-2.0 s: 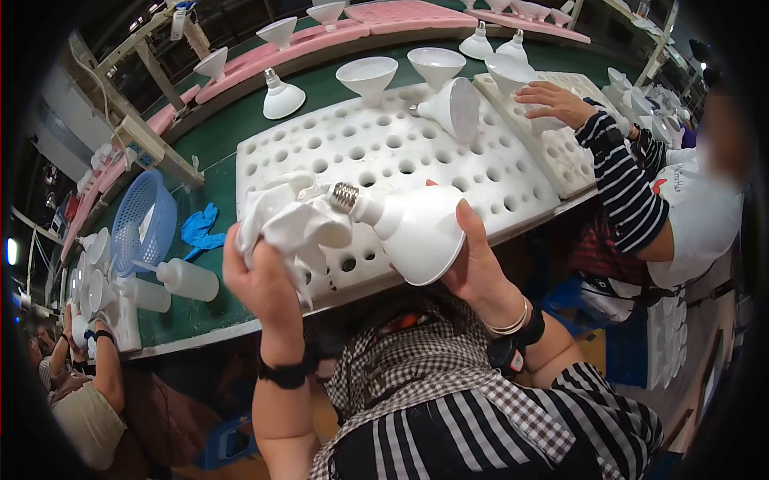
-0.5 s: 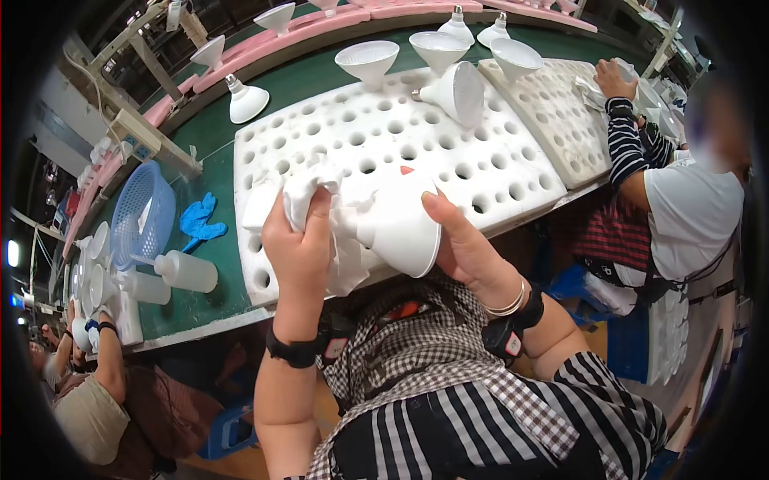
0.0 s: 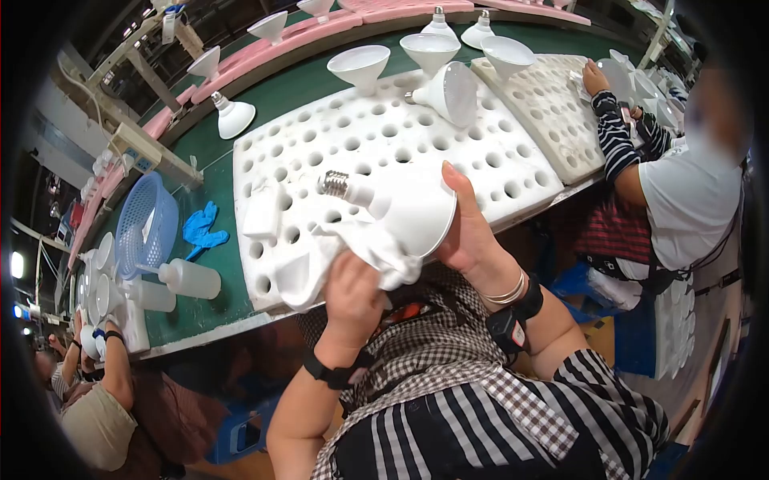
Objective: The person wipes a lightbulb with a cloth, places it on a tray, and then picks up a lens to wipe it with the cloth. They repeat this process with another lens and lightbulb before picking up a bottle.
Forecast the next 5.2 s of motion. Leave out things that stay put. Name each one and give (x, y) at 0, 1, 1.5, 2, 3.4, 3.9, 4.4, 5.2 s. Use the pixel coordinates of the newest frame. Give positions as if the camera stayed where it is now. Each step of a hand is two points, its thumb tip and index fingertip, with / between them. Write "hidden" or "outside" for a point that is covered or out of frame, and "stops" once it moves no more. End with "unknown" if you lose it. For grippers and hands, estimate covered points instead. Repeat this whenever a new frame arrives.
white cone-shaped lightbulb: (406, 206) (406, 248) (415, 210) (445, 245) (389, 236) (387, 254) (345, 262) (371, 226)
white wiping cloth: (342, 254) (343, 199) (313, 215) (355, 188) (339, 171) stops
left hand: (386, 283)/(391, 264) (347, 200)/(337, 178) (264, 175)/(277, 166) (423, 234)/(418, 204) (324, 182)/(342, 199) (326, 230)/(332, 216) (284, 254)/(290, 239) (346, 225)/(331, 200)
right hand: (448, 164)/(397, 171) (431, 179)/(367, 221) (468, 180)/(412, 169) (472, 189)/(409, 194) (442, 231)/(403, 188) (431, 223)/(382, 197) (380, 245)/(348, 186) (394, 168)/(346, 178)

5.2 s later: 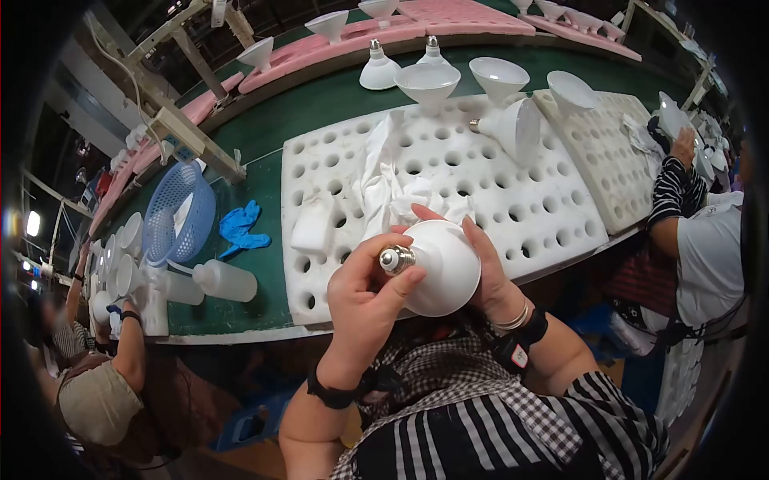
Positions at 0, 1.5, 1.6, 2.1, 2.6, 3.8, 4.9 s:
white cone-shaped lightbulb: (437, 266) (266, 126) (266, 117) (278, 115) (233, 140) stops
white cone-shaped lightbulb: (428, 85) (428, 85) (428, 85) (428, 85) (428, 85) (434, 80) (421, 193)
left hand: (421, 271)/(407, 241) (227, 101)/(233, 103) (240, 96)/(241, 95) (267, 96)/(264, 93) (299, 85)/(295, 76) (455, 73)/(431, 55) (459, 222)/(421, 116)
right hand: (469, 213)/(413, 210) (455, 202)/(440, 183) (453, 202)/(441, 184) (455, 198)/(445, 188) (457, 200)/(446, 186) (456, 199)/(443, 187) (463, 223)/(442, 158)

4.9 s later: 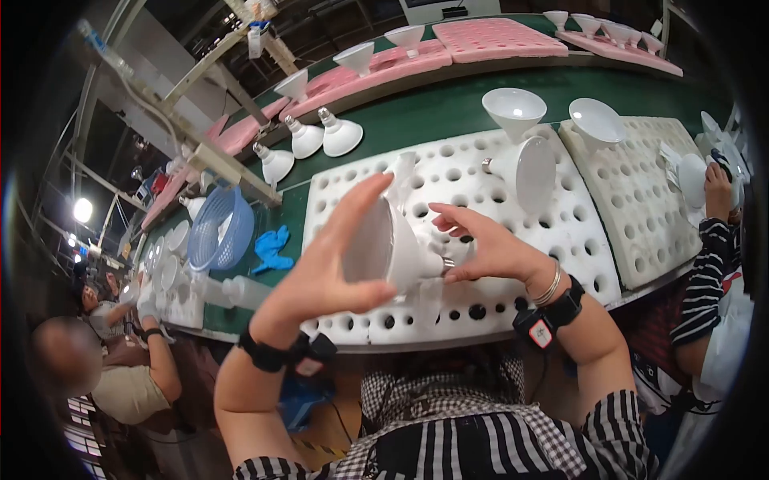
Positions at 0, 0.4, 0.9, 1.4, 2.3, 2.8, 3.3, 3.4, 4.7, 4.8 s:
white cone-shaped lightbulb: (394, 248) (406, 354) (440, 388) (435, 395) (428, 393) (425, 405) (412, 412) (412, 410) (422, 406) (422, 407)
left hand: (391, 291)/(383, 181) (375, 392)/(409, 301) (406, 399)/(421, 374) (400, 405)/(416, 383) (397, 411)/(411, 371) (392, 420)/(422, 383) (384, 399)/(411, 356) (383, 400)/(410, 355) (394, 418)/(417, 363) (395, 410)/(418, 359)
right hand: (442, 277)/(434, 208) (406, 399)/(401, 350) (438, 420)/(438, 385) (436, 412)/(430, 404) (431, 420)/(434, 356) (420, 429)/(423, 386) (424, 425)/(402, 374) (430, 417)/(402, 372) (422, 430)/(425, 370) (422, 427)/(425, 370)

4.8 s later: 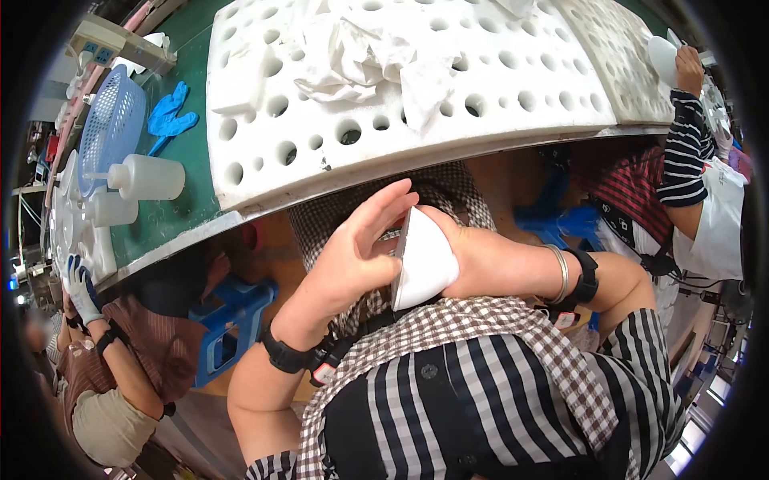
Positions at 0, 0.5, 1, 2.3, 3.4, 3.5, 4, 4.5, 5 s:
white wiping cloth: (367, 64) (367, 64) (367, 64) (367, 64) (445, 30) (434, 22) (534, 33) outside (411, 3)
white cone-shaped lightbulb: (424, 259) (425, 255) (425, 259) (450, 188) (467, 98) (469, 90) (472, 142) (449, 113) (439, 69)
left hand: (403, 269)/(407, 185) (398, 286)/(400, 202) (397, 287)/(413, 199) (348, 128)/(344, 84) (426, 29)/(426, 38) (423, 42)/(421, 44) (496, 70)/(471, 58) (400, 25)/(393, 12) (414, 63)/(405, 36)
right hand: (432, 290)/(412, 205) (437, 287)/(415, 207) (431, 285)/(418, 205) (451, 225)/(452, 106) (449, 135)/(465, 53) (447, 122)/(462, 48) (462, 129)/(458, 97) (440, 156)/(422, 106) (411, 121)/(402, 66)

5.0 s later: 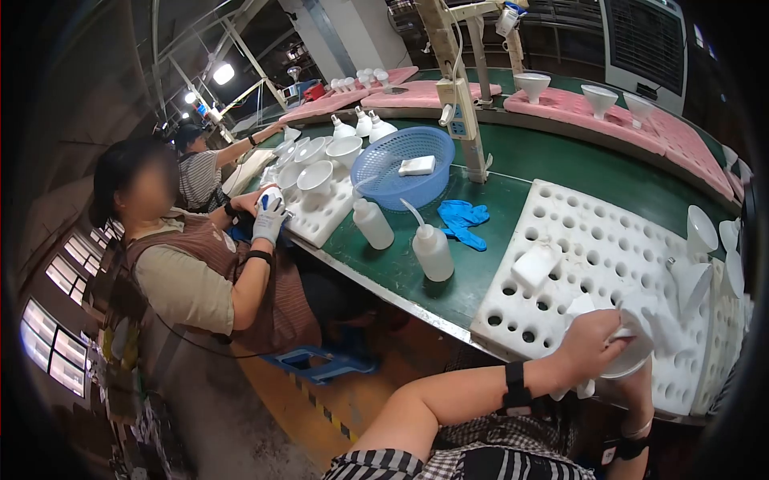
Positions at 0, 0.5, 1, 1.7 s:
white wiping cloth: (643, 314) (614, 293) (614, 296) (614, 303)
white cone-shaped lightbulb: (627, 344) (615, 342) (624, 332) (610, 338)
left hand: (624, 344)/(629, 327) (607, 323)/(595, 323) (606, 328)/(605, 310) (609, 301)/(607, 297)
right hand: (597, 364)/(614, 331) (597, 365)/(613, 332) (601, 356)/(612, 331) (601, 365)/(629, 317)

